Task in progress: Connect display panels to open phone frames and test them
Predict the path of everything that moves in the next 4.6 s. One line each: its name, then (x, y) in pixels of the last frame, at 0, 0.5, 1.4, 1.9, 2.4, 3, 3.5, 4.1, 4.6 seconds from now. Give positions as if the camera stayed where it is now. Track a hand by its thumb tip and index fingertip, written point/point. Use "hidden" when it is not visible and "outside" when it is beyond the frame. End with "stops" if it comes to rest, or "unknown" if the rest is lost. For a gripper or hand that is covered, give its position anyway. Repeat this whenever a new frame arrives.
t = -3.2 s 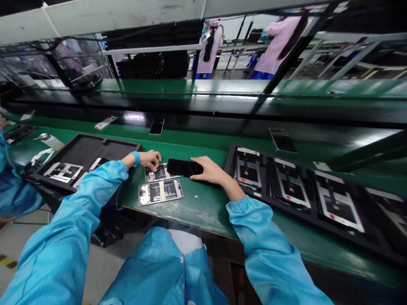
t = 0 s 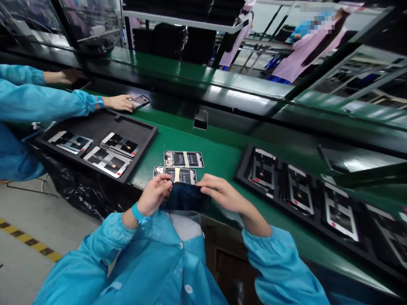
phone display panel: (184, 197) (199, 178) (206, 179) (207, 179) (208, 180) (208, 180) (209, 181) (209, 181) (203, 180)
left hand: (173, 182)/(172, 178) (170, 168)/(168, 170) (156, 180)/(164, 175) (158, 180)/(162, 174) (158, 181)/(164, 174) (158, 181)/(164, 175) (159, 180)/(164, 172) (160, 182)/(164, 174) (167, 188)/(172, 165)
right hand: (200, 188)/(192, 188) (181, 172)/(179, 163) (170, 176)/(168, 174) (171, 176)/(168, 174) (171, 176)/(169, 174) (171, 176)/(169, 175) (171, 176)/(168, 175) (170, 176)/(168, 174) (205, 191)/(206, 165)

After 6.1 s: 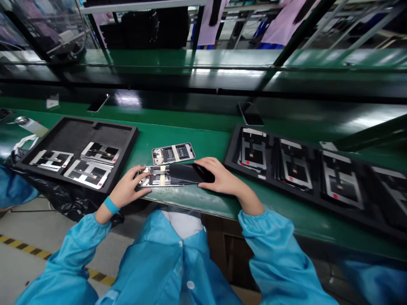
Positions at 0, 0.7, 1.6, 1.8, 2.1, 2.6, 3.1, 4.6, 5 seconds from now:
left hand: (149, 189)/(150, 173) (148, 186)/(146, 173) (147, 187)/(150, 173) (147, 187)/(150, 173) (148, 187)/(150, 174) (152, 187)/(156, 166) (155, 186)/(159, 167) stops
right hand: (198, 184)/(192, 163) (198, 183)/(193, 163) (198, 183)/(193, 163) (198, 183)/(193, 164) (198, 183)/(193, 164) (198, 183)/(193, 163) (198, 183)/(193, 163) (197, 183)/(201, 150) (196, 184)/(201, 149)

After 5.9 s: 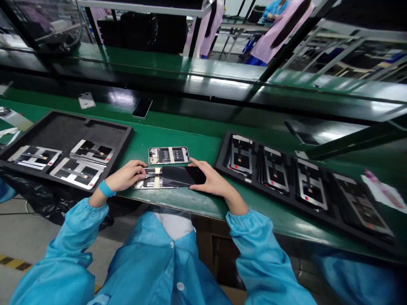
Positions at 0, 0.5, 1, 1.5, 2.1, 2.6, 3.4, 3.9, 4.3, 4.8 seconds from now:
open phone frame with tape strip: (169, 155) (169, 155) (169, 155) (169, 155) (169, 155) (169, 155) (158, 181) (146, 185) stops
open phone frame with tape strip: (155, 179) (151, 184) (151, 184) (148, 185) (139, 164) (159, 137) stops
phone display panel: (184, 176) (184, 176) (185, 174) (188, 176) (193, 175) (196, 177) (195, 175) (185, 178) stops
left hand: (146, 176)/(144, 178) (147, 180)/(143, 183) (149, 171)/(149, 172) (145, 185)/(145, 171) (126, 178)/(125, 152) (146, 144)/(152, 132) (150, 193)/(151, 166) (142, 195)/(142, 174) (143, 195)/(146, 176) (143, 195)/(148, 181)
right hand: (190, 187)/(189, 157) (190, 187)/(188, 159) (190, 182)/(187, 161) (156, 176)/(153, 173) (175, 160)/(172, 158) (169, 167)/(166, 165) (166, 154)/(164, 153) (152, 183)/(148, 177) (152, 183)/(151, 181) (153, 183)/(150, 181)

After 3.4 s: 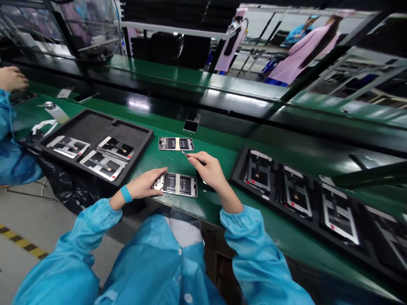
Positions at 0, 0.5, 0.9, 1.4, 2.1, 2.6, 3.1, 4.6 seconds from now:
open phone frame with tape strip: (176, 184) (163, 184) (163, 184) (164, 184) (169, 187) (179, 186) (175, 185) (179, 185)
phone display panel: (213, 183) (202, 184) (204, 185) (204, 185) (201, 188) (203, 188) (202, 189) (207, 189)
left hand: (164, 194)/(168, 168) (157, 195)/(159, 175) (158, 196)/(162, 178) (157, 195)/(162, 183) (158, 196)/(162, 176) (167, 195)/(178, 173) (157, 193)/(165, 181) (159, 192)/(169, 175)
right hand: (187, 159)/(183, 157) (168, 185)/(164, 179) (168, 185)/(166, 183) (169, 185)/(165, 183) (201, 200)/(199, 173) (206, 199)/(204, 174) (206, 205)/(206, 173) (228, 209)/(253, 192)

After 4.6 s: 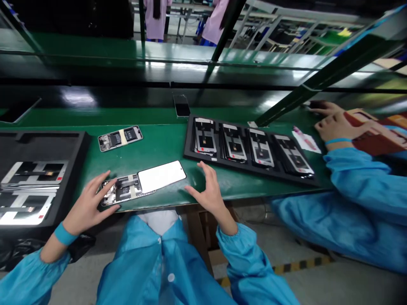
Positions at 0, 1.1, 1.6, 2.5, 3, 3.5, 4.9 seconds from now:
open phone frame with tape strip: (126, 189) (129, 186) (132, 186) (132, 186) (133, 186) (134, 185) (118, 199)
phone display panel: (162, 176) (162, 176) (162, 176) (162, 176) (162, 176) (162, 176) (139, 171)
left hand: (116, 201)/(117, 179) (122, 198)/(128, 175) (126, 198)/(130, 175) (123, 197)/(131, 175) (125, 197)/(133, 177) (125, 197)/(131, 176) (115, 177)/(114, 155)
right hand: (186, 185)/(200, 161) (182, 187)/(190, 162) (181, 187)/(189, 163) (181, 187)/(187, 164) (181, 187)/(187, 165) (181, 187)/(187, 164) (155, 171)/(155, 171)

